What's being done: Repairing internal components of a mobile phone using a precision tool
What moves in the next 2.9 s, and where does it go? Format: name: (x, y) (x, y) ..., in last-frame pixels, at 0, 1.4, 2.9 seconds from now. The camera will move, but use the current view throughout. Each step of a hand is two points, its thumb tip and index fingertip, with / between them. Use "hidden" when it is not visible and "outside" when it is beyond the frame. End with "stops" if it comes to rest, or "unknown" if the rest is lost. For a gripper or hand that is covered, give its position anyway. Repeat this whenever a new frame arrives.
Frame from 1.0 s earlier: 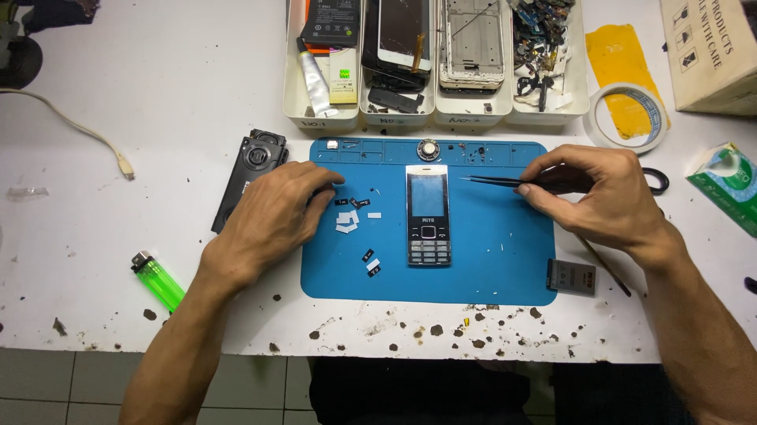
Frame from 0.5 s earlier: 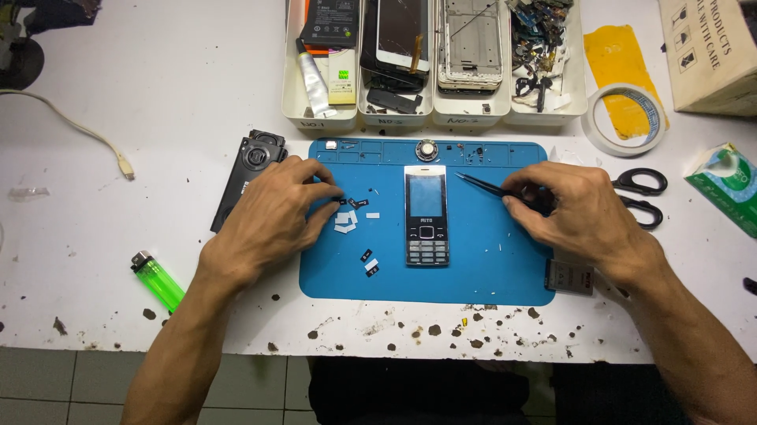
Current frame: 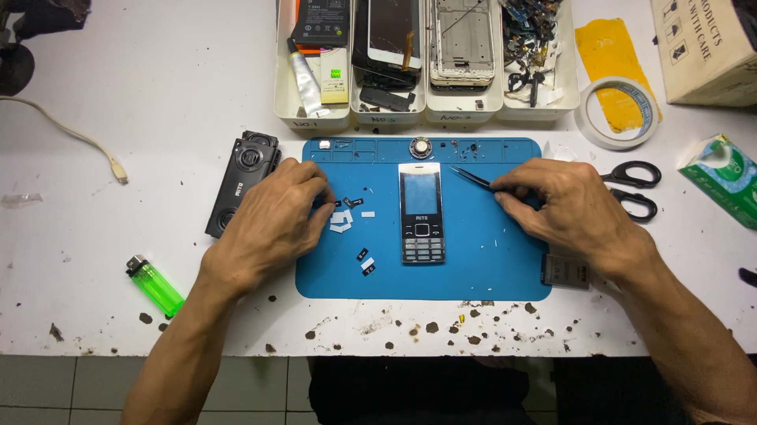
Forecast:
left hand: (332, 205)/(325, 204) (332, 203)/(328, 199) (388, 222)/(400, 204)
right hand: (499, 200)/(491, 183) (495, 198)/(494, 157) (422, 237)/(419, 227)

